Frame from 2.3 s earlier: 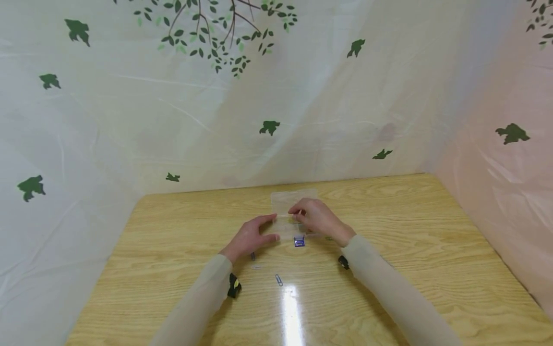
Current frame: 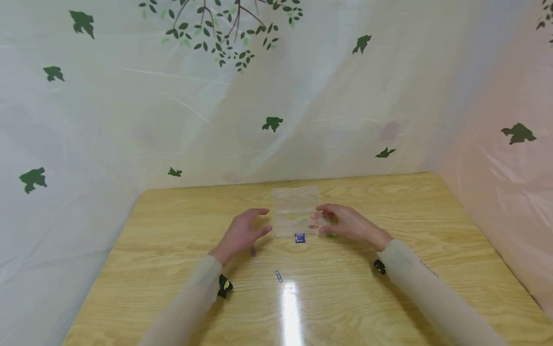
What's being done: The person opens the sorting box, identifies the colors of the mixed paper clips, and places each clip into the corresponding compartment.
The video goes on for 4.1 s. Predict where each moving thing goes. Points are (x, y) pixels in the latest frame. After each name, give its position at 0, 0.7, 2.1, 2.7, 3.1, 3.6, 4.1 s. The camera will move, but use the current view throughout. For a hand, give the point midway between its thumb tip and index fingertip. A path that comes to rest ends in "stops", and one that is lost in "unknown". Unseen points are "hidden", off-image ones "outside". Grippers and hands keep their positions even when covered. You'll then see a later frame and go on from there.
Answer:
blue paper clip: (253, 252) (253, 252) (255, 252) (254, 251) (257, 234) (265, 223) (276, 217)
left hand: (271, 219) (258, 241) (258, 251) (256, 249) (257, 233) (266, 222) (275, 217)

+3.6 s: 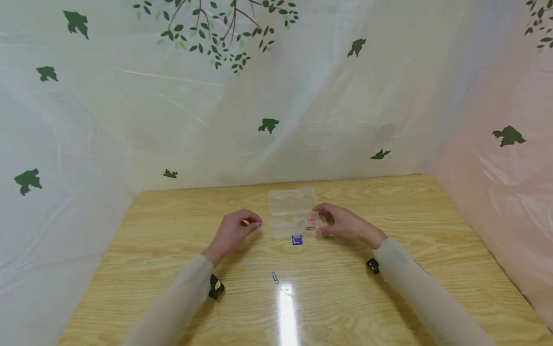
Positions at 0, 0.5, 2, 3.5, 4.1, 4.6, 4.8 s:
blue paper clip: (261, 225) (272, 218) (278, 224) stops
left hand: (262, 224) (271, 219) (269, 206) (260, 256) (259, 263) stops

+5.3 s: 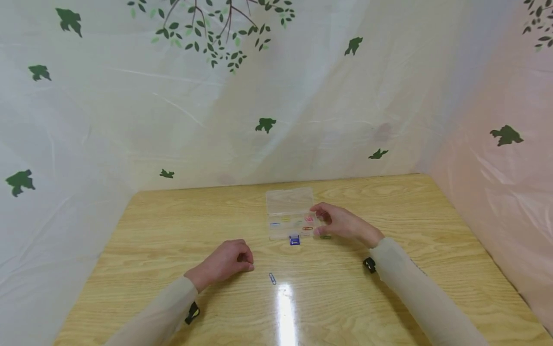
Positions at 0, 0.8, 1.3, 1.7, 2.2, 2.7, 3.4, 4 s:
white paper clip: (252, 265) (255, 257) (258, 247) (265, 240) (276, 229) (281, 223) (282, 228) hidden
left hand: (253, 266) (256, 256) (259, 247) (265, 242) (275, 231) (280, 223) (283, 227) (275, 217)

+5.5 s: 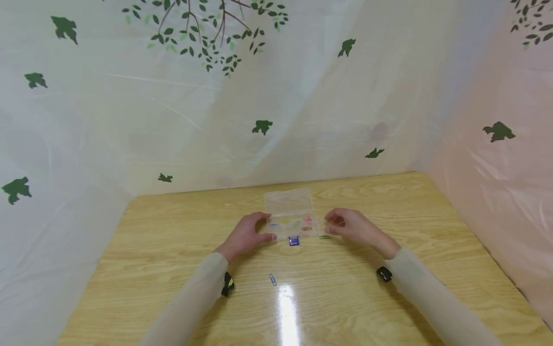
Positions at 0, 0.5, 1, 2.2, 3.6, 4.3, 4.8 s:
green paper clip: (324, 237) (324, 237) (323, 239) (322, 237) (310, 220) (303, 212) (300, 212)
right hand: (326, 225) (327, 236) (326, 240) (326, 239) (314, 222) (306, 213) (303, 213)

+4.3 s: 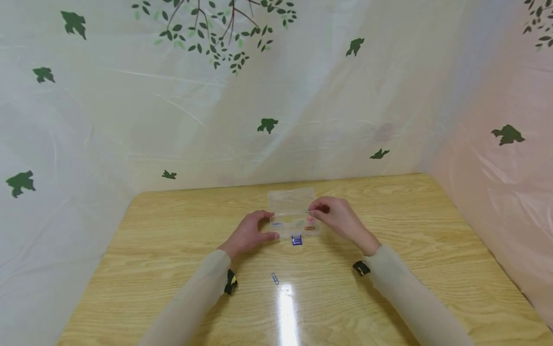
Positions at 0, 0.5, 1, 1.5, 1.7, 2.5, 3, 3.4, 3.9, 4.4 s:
right hand: (311, 213) (307, 212) (304, 216) (304, 214) (306, 213) (302, 230) (291, 249) (284, 261) (275, 273) (272, 277)

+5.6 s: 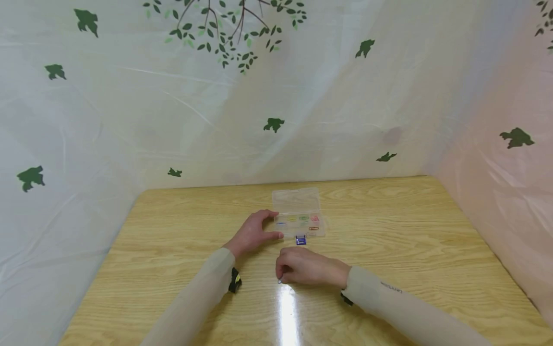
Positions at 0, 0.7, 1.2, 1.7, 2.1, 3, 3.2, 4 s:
blue paper clip: (280, 280) (280, 275) (286, 263) (287, 238) (286, 225) (280, 217) (280, 216) (282, 221)
right hand: (281, 281) (281, 276) (287, 261) (289, 238) (287, 224) (281, 217) stops

